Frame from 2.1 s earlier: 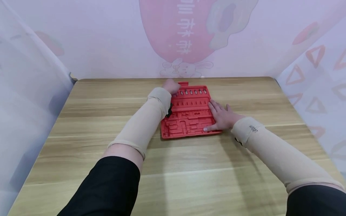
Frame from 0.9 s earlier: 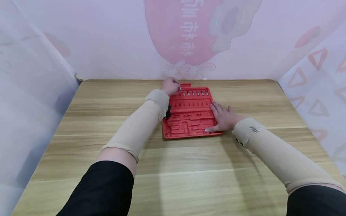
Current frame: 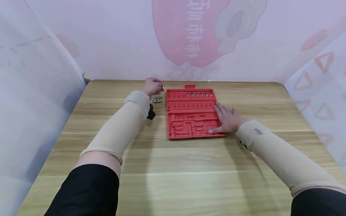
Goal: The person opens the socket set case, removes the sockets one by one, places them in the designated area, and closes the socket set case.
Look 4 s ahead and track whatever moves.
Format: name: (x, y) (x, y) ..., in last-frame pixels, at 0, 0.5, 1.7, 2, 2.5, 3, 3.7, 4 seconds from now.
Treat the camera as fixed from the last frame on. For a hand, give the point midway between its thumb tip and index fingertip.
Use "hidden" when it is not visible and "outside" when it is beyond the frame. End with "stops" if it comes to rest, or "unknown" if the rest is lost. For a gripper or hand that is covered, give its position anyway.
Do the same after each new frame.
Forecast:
small silver bit socket: hidden (154, 92) (152, 100) (152, 100) (153, 101) (152, 101) hidden hidden

